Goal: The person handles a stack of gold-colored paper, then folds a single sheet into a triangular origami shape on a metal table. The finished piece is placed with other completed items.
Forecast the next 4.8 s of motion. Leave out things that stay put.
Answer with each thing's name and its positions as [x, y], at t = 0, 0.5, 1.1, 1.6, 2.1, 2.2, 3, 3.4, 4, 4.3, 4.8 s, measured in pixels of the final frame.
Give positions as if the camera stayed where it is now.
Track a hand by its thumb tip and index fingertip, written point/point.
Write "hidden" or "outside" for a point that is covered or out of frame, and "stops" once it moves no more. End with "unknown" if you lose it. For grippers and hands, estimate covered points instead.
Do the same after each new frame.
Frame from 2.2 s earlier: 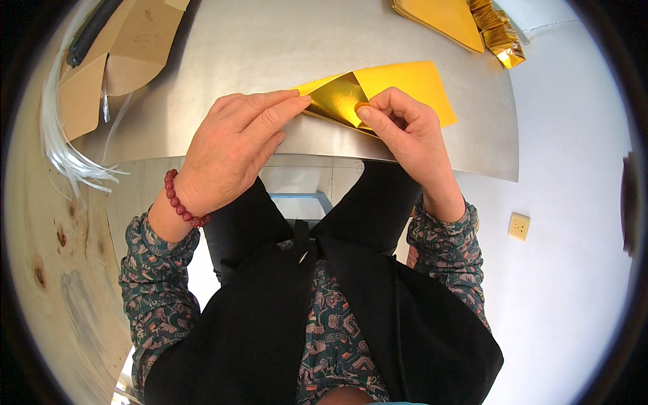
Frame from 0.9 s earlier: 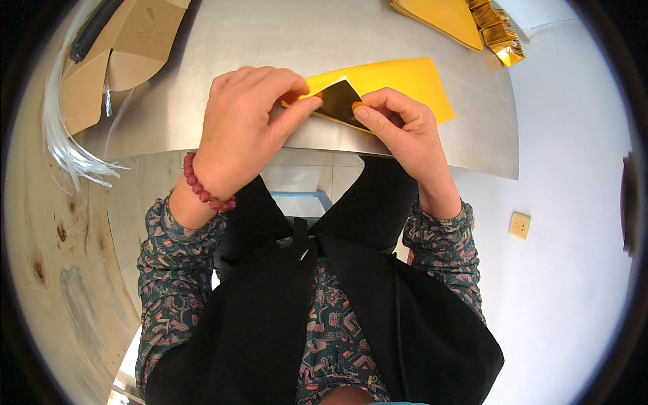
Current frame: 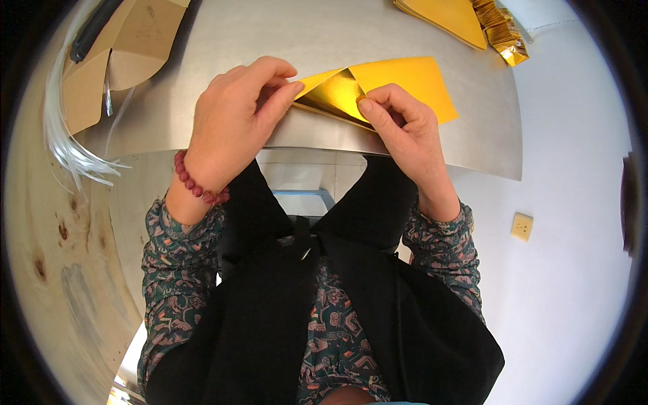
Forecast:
gold foil paper sheet: [369, 89] [373, 90] [369, 92] [373, 92] [378, 93] [379, 93] [382, 89] [390, 83] [384, 78] [381, 72] [373, 71]
left hand: [296, 88]/[291, 75] [324, 155]/[338, 112] [317, 182]/[325, 111] [312, 194]/[325, 117] [312, 196]/[325, 119] [312, 196]/[325, 119] [330, 176]/[327, 105] [323, 162]/[328, 98] [309, 144]/[317, 82] [324, 157]/[351, 102] [321, 157]/[344, 102]
right hand: [361, 106]/[364, 108] [370, 96]/[377, 105] [373, 104]/[384, 112] [374, 106]/[386, 114] [374, 107]/[385, 112] [374, 107]/[385, 112] [375, 103]/[387, 110] [381, 97]/[386, 88] [369, 153]/[369, 115] [370, 148]/[369, 111] [373, 151]/[374, 115]

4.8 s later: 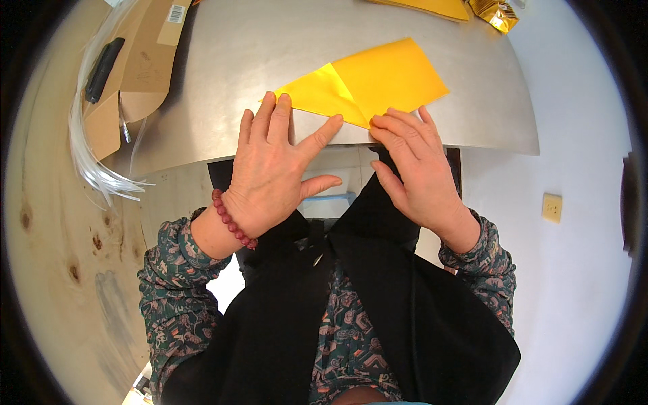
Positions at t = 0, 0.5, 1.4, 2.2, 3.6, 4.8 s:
gold foil paper sheet: [359, 84] [361, 86] [373, 79] [320, 50] [349, 98] [343, 95]
left hand: [327, 176]/[338, 118] [320, 170]/[331, 120] [288, 147]/[281, 96] [376, 152]/[391, 114] [350, 82]/[360, 55] [302, 102]/[306, 82]
right hand: [377, 163]/[369, 126] [355, 168]/[342, 126] [359, 152]/[357, 122] [338, 72]/[358, 74] [368, 80]/[372, 57] [361, 139]/[352, 75]

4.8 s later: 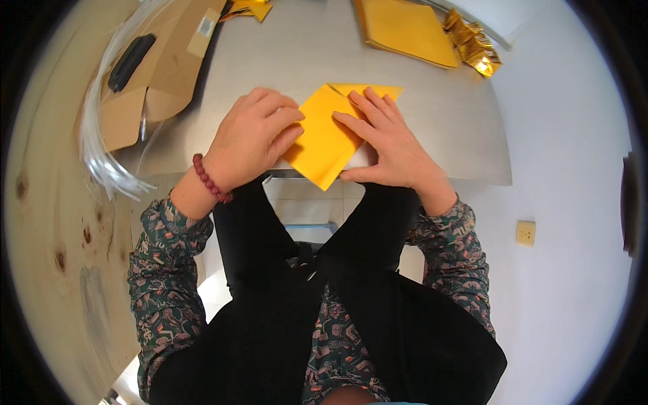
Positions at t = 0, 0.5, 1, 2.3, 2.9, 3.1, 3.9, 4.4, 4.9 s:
gold foil paper sheet: [329, 130] [323, 137] [328, 121] [334, 123] stops
left hand: [292, 133]/[297, 115] [270, 165]/[274, 145] [267, 173]/[271, 151] [309, 219]/[314, 160] [305, 222]/[310, 162] [307, 219]/[313, 159] [300, 223]/[313, 163] [297, 222]/[311, 163] [300, 216]/[308, 157]
right hand: [343, 171]/[339, 111] [336, 178]/[335, 122] [344, 146]/[347, 135] [352, 143]/[364, 138] [355, 140]/[368, 137] [357, 139]/[368, 137] [353, 141]/[367, 136] [353, 140]/[368, 135] [352, 140]/[360, 124]

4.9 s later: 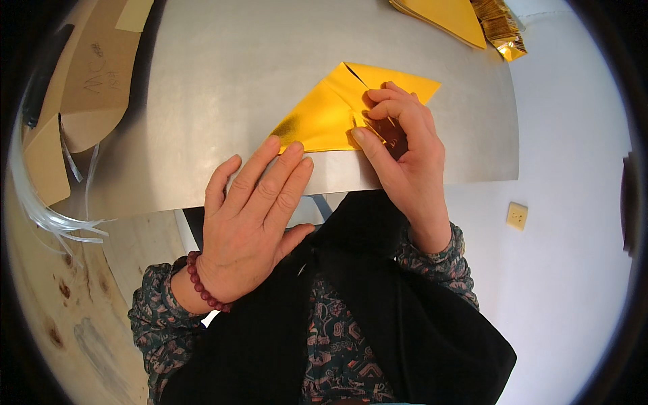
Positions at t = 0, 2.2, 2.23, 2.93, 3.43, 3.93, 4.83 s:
gold foil paper sheet: [344, 109] [329, 91] [328, 91] [323, 100] [342, 119] [350, 96] [342, 91]
left hand: [298, 225]/[308, 163] [294, 188]/[302, 132] [290, 188]/[297, 132] [245, 163]/[250, 133] [255, 130]/[255, 115] [335, 115]/[336, 78] [332, 122]/[317, 81]
right hand: [360, 133]/[374, 116] [354, 115]/[353, 78] [354, 116]/[352, 78] [340, 131]/[343, 91] [400, 115]/[389, 87] [370, 77]/[350, 45] [418, 123]/[416, 103]

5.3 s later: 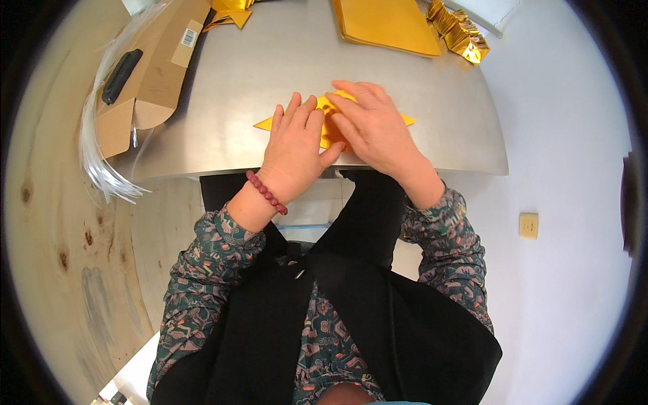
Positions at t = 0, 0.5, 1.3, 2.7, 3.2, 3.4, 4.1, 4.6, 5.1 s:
gold foil paper sheet: [334, 122] [335, 121] [332, 123] [328, 135] [318, 125] [320, 124] [330, 120] stops
left hand: [335, 144]/[320, 111] [336, 147]/[324, 107] [271, 168]/[270, 127] [297, 184]/[303, 143] [310, 184]/[309, 141] [312, 185]/[311, 141] [330, 202]/[321, 151] stops
right hand: [342, 118]/[337, 98] [341, 112]/[338, 92] [341, 113]/[337, 91] [360, 154]/[351, 139] [336, 101]/[323, 92] [329, 103]/[320, 84] [332, 109]/[341, 93] stops

